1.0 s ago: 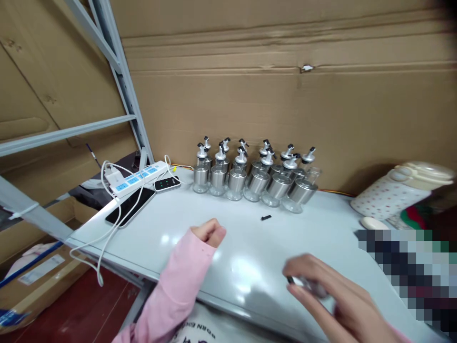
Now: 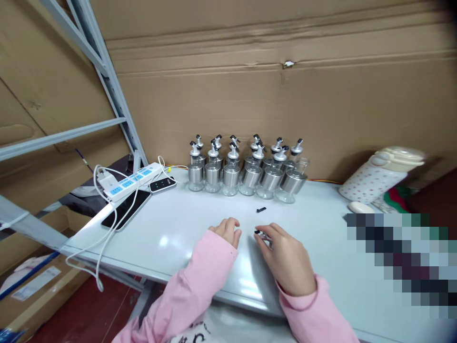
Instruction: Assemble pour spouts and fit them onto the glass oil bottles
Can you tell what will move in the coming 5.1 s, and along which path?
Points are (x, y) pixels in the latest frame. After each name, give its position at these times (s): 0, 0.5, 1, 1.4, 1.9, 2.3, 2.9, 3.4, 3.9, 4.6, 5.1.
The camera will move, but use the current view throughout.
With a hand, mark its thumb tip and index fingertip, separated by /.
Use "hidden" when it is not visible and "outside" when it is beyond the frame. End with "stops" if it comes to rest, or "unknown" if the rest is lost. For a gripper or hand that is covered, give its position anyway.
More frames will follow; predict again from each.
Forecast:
silver pour spout: (265, 237) (268, 235) (249, 229) (249, 233) (251, 238) (254, 239) (254, 239) (254, 246) (265, 256) (257, 243) (277, 228)
black round stopper: hidden hidden (241, 233) (237, 235) (241, 238) (243, 238) (245, 238) (244, 243) (253, 259) (243, 241) (205, 204)
left hand: (234, 232)/(237, 229) (243, 251)/(236, 239) (245, 234)/(242, 233) (239, 243)/(240, 247) (237, 230)/(237, 253) (241, 232)/(240, 257) (242, 232)/(242, 254) (242, 236)/(238, 258) (259, 263)/(242, 267) (246, 254)/(236, 243) (199, 208)/(197, 208)
right hand: (258, 235)/(255, 233) (270, 235)/(262, 227) (252, 230)/(257, 212) (256, 237)/(252, 216) (260, 241)/(252, 228) (261, 242)/(253, 232) (262, 241)/(253, 229) (263, 249)/(256, 243) (276, 247)/(277, 273) (269, 241)/(269, 267) (288, 237)/(275, 235)

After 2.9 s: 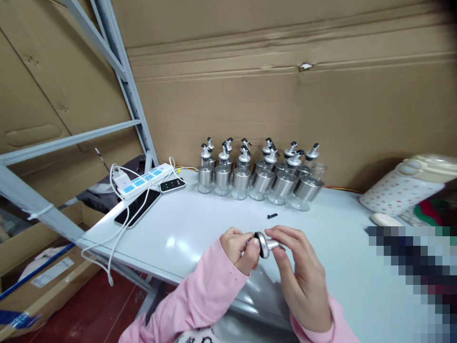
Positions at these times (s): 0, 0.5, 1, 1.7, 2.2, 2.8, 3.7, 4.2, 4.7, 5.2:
silver pour spout: (267, 245) (268, 252) (279, 264) (270, 249) (291, 235) (256, 236) (225, 211) (221, 219) (219, 224) (216, 229)
black round stopper: (257, 243) (257, 248) (266, 265) (255, 246) (215, 206) (212, 225) (215, 227) (212, 212) (212, 214) (219, 209)
left hand: (254, 236)/(254, 260) (255, 241)/(249, 264) (275, 270)/(254, 274) (260, 259)/(248, 248) (209, 210)/(207, 210) (211, 232)/(214, 221) (211, 233)/(216, 227) (217, 238)/(217, 214) (211, 235)/(220, 229) (214, 237)/(221, 224)
right hand: (276, 248)/(266, 235) (278, 256)/(269, 249) (292, 255)/(293, 282) (284, 248)/(283, 276) (305, 246)/(290, 242) (264, 243)/(257, 233) (236, 223)/(226, 220) (237, 226)/(225, 231) (213, 214)/(210, 216) (241, 173)/(236, 168)

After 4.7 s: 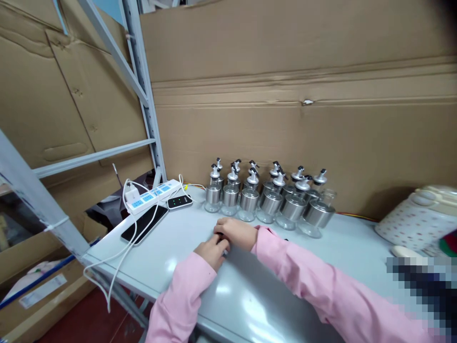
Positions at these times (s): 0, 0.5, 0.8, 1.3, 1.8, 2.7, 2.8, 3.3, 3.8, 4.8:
silver pour spout: (227, 247) (224, 252) (223, 254) stops
black round stopper: (219, 235) (227, 231) stops
glass oil bottle with steel sleeve: (292, 211) (292, 211) (292, 211) (298, 206) (261, 250) (270, 291) (270, 289) (283, 296) (285, 294) (300, 214)
silver pour spout: (303, 184) (303, 184) (303, 184) (324, 175) (276, 201) (278, 214) (277, 214) (276, 214) (284, 207) (319, 189)
black spout lever: (308, 177) (308, 177) (308, 177) (332, 165) (278, 191) (290, 204) (290, 204) (286, 199) (302, 195) (324, 189)
left hand: (218, 259)/(227, 253) (221, 262)/(229, 247) (223, 260)/(229, 246) (227, 257)/(233, 245) (278, 272)/(244, 220) (230, 291)/(276, 314) (228, 282)/(269, 303) (256, 286)/(292, 311) (304, 320)/(299, 283) (235, 242)/(234, 227)
right hand: (221, 236)/(218, 238) (252, 196)/(247, 190) (301, 183)/(316, 175) (316, 178)/(317, 174) (267, 202)/(259, 199) (283, 185)/(272, 207) (283, 185)/(271, 206) (267, 186)/(267, 209) (272, 184)/(277, 202) (300, 190)/(307, 195)

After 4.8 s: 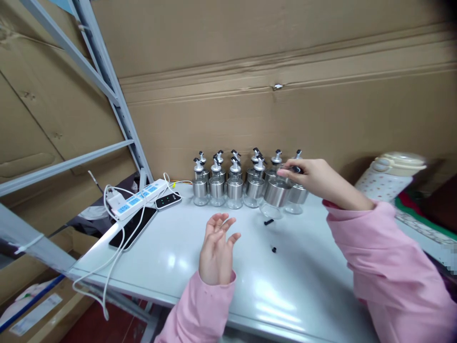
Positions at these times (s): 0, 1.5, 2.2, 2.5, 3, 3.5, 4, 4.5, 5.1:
silver pour spout: (291, 170) (245, 251) (254, 264) (257, 269) (259, 274) (261, 272) (236, 251) (230, 247) (245, 255)
black spout lever: (296, 169) (251, 239) (256, 248) (259, 252) (259, 254) (276, 209) (269, 222) stops
small black spout tip: hidden hidden hidden hidden hidden (264, 252) (234, 230) (227, 228) (246, 237)
black round stopper: hidden (240, 264) (250, 277) (254, 282) (255, 287) (255, 282) (232, 263) (226, 261) (238, 263)
left hand: (219, 231)/(218, 217) (267, 272)/(247, 257) (279, 285)/(258, 282) (285, 294)/(268, 290) (285, 299)/(274, 296) (290, 300)/(262, 281) (257, 271)/(238, 259) (253, 266)/(234, 254) (261, 283)/(241, 254)
right hand: (276, 172)/(283, 176) (254, 259)/(238, 225) (263, 266)/(247, 244) (267, 268)/(250, 248) (271, 272)/(254, 253) (281, 202)/(283, 221) (277, 216)/(282, 227) (277, 222)/(276, 226) (245, 235)/(246, 247)

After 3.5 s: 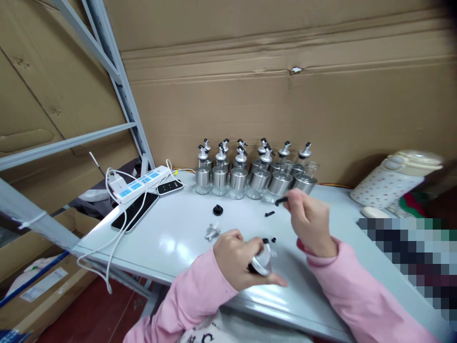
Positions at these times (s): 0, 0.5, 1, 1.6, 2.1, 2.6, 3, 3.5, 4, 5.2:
silver pour spout: (262, 260) (240, 239) (234, 235) (246, 243) (249, 250) (240, 237) stops
black spout lever: (281, 200) (269, 213) stops
small black spout tip: (266, 241) (239, 218) (232, 216) (249, 226) hidden hidden hidden hidden (277, 235) (275, 237)
black round stopper: (255, 269) (235, 250) (230, 247) (239, 250) (241, 255) (232, 244) stops
left hand: (290, 287)/(263, 268) (263, 259)/(241, 247) (259, 253)/(237, 241) (262, 270)/(241, 242) (264, 280)/(244, 247) (257, 259)/(235, 237) stops
right hand: (289, 194)/(287, 213) (279, 208)/(283, 219) (278, 214)/(276, 218) (250, 224)/(249, 236) (251, 233)/(274, 243) (280, 213)/(287, 222) (283, 219)/(287, 224) (279, 229)/(283, 233) (279, 237)/(277, 238) (279, 239)/(275, 239)

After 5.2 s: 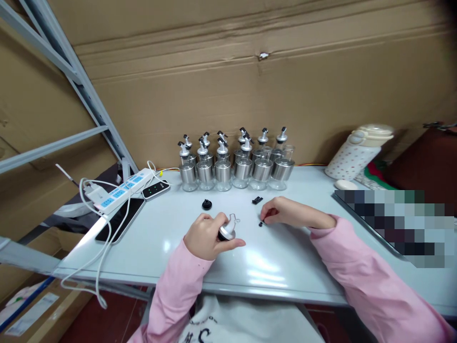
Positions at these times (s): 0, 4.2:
silver pour spout: (228, 229) (214, 240)
black round stopper: (222, 236) (243, 253)
left hand: (245, 244)/(225, 231) (186, 238)/(192, 238)
right hand: (265, 223)/(263, 224) (257, 258)/(255, 253)

